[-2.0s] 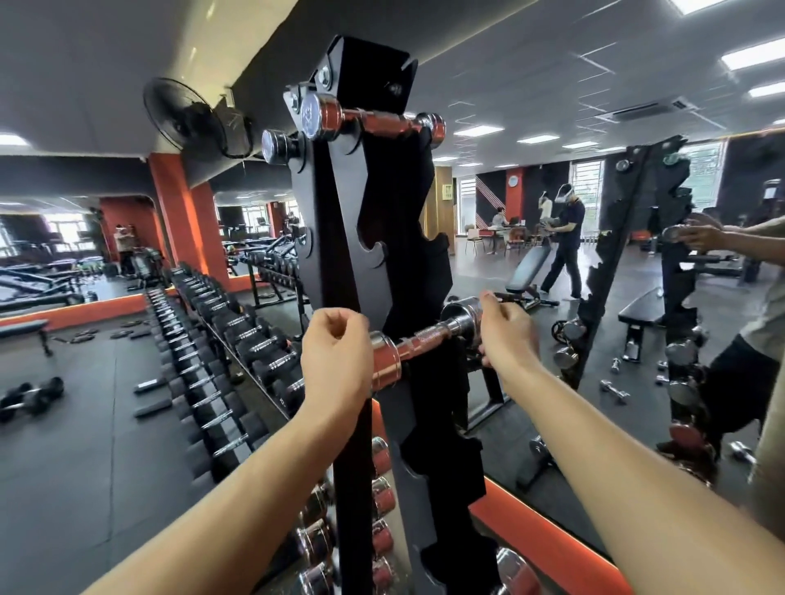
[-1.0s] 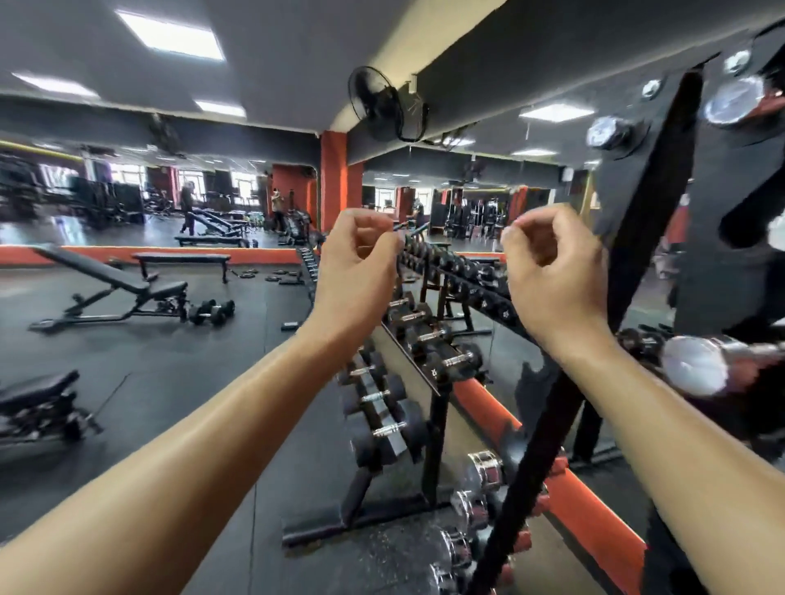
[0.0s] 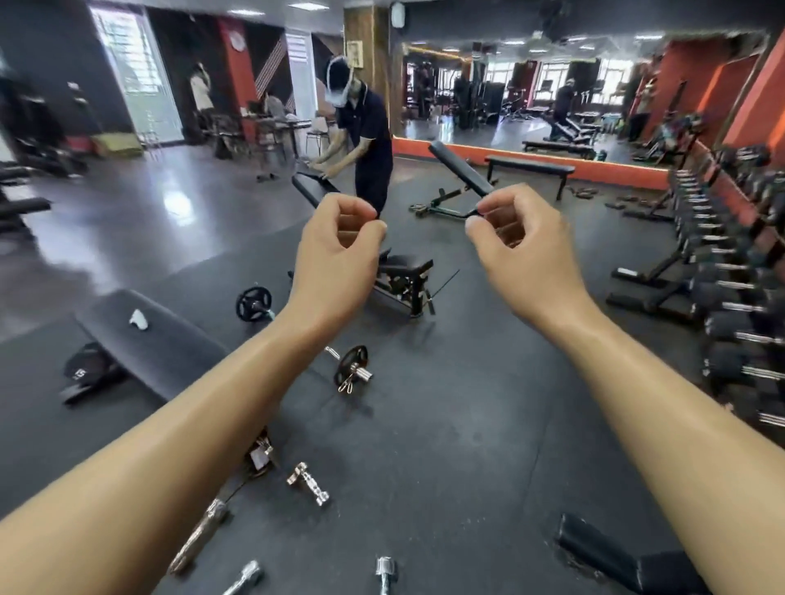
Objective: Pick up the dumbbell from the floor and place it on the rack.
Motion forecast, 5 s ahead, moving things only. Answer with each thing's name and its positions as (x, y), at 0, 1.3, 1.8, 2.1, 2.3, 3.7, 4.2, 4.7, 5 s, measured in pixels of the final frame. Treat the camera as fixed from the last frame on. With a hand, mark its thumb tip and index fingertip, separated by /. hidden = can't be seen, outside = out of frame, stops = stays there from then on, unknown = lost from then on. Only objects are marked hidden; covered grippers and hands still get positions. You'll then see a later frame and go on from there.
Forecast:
4 kg chrome dumbbell: (385, 580) outside outside (382, 592) (389, 553) outside outside outside hidden
left hand: (378, 221)/(377, 214) outside outside outside (385, 583)/(378, 572) outside (648, 1)/outside outside unknown
right hand: (473, 217)/(474, 211) (387, 576)/(397, 562) (369, 573)/(383, 560) (382, 563)/(397, 559) (396, 528)/(410, 528) outside outside outside unknown

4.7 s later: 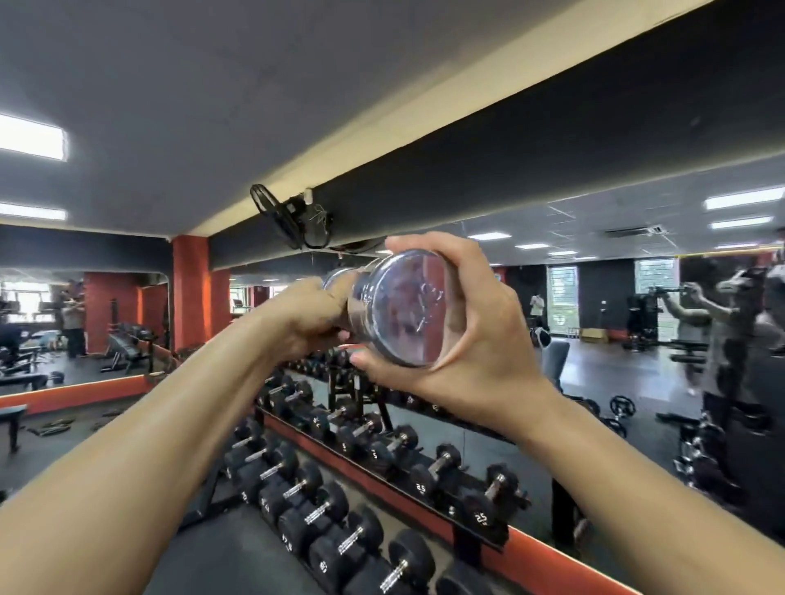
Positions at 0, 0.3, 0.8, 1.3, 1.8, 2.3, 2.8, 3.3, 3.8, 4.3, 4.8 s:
4 kg chrome dumbbell: (380, 304) (576, 281) outside outside outside outside (713, 429) (671, 443) (705, 466) (699, 460) (655, 422)
left hand: (367, 296)/(363, 309) (488, 232)/(552, 255) (692, 238)/(732, 246) outside (775, 256)/(773, 258) (715, 310)/(722, 314) (663, 393)/(665, 398) (677, 413)/(675, 425) (723, 430)/(734, 455) (723, 428)/(735, 442) (695, 349)/(690, 346)
right hand: (360, 352)/(410, 244) (654, 319)/(723, 240) outside outside outside outside (777, 436)/outside (717, 468)/(743, 491) (743, 488)/(771, 507) (738, 468)/(763, 497) outside

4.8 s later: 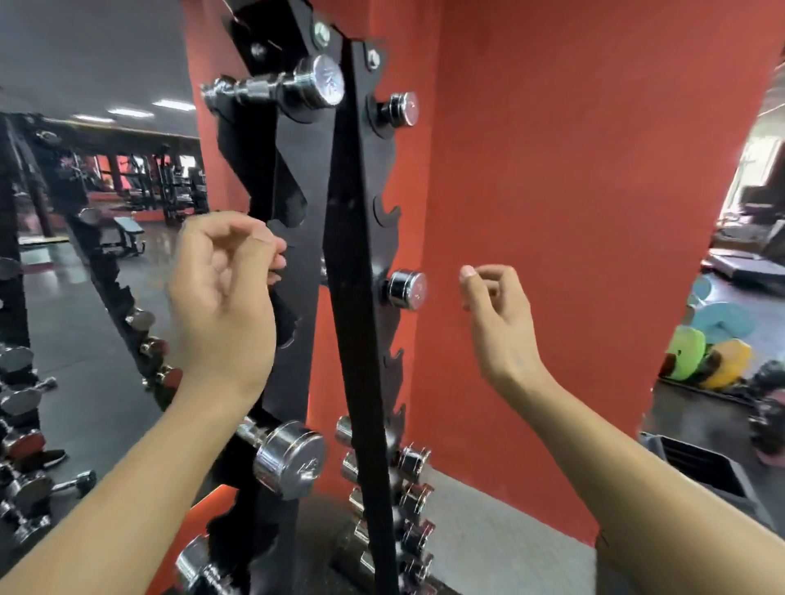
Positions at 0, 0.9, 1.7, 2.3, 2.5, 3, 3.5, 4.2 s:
left hand: (260, 233)/(260, 227) outside outside outside outside outside outside outside
right hand: (464, 268)/(465, 281) outside outside outside outside outside outside outside

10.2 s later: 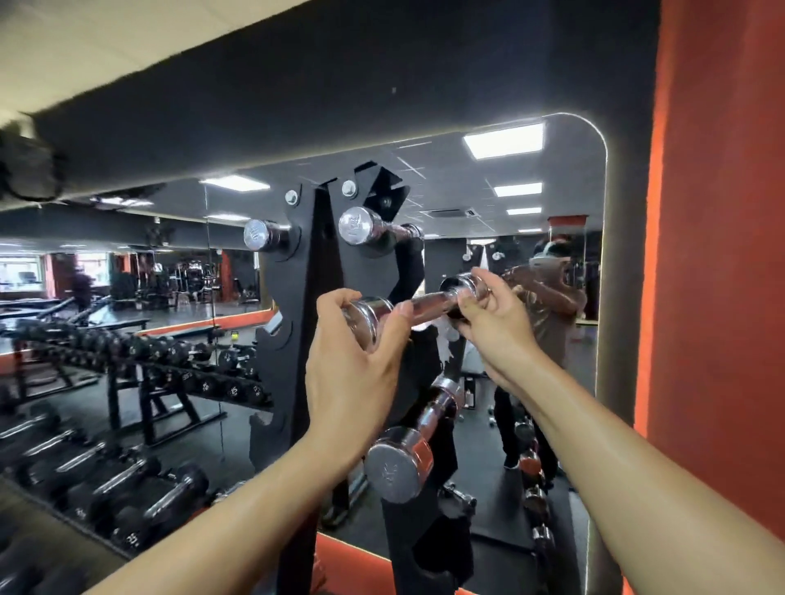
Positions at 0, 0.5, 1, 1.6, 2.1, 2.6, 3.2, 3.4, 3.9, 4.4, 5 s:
2 kg chrome dumbbell: (420, 308) (402, 326) stops
left hand: (404, 300)/(369, 303) (416, 318)/(385, 317) (399, 308)/(381, 290) (222, 446)/(216, 395) unknown
right hand: (458, 300)/(466, 270) (419, 303)/(422, 294) (451, 289)/(451, 285) (372, 408)/(418, 361) unknown

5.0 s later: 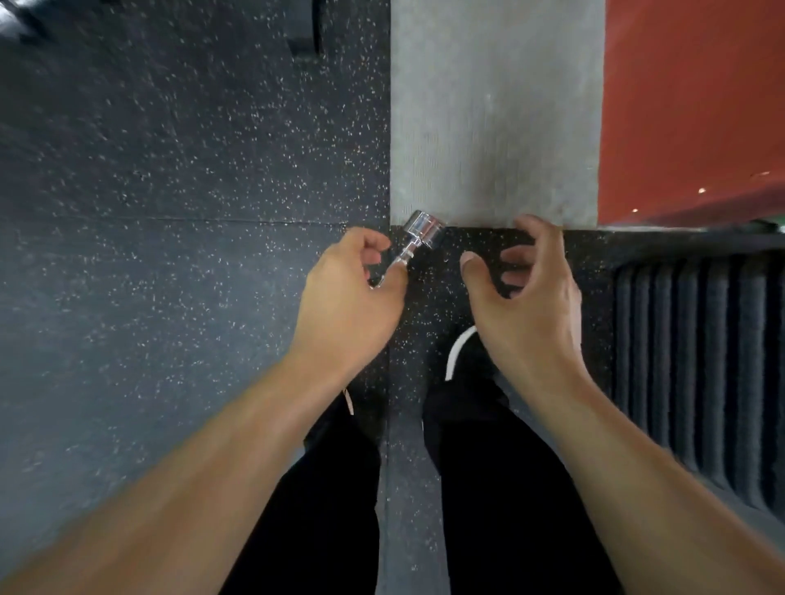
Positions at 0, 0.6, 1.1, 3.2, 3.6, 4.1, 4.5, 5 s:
left hand: (400, 259)/(391, 238) (406, 267)/(391, 252) (407, 267)/(398, 261) unknown
right hand: (469, 250)/(516, 211) (408, 244)/(448, 231) (404, 242)/(442, 222) unknown

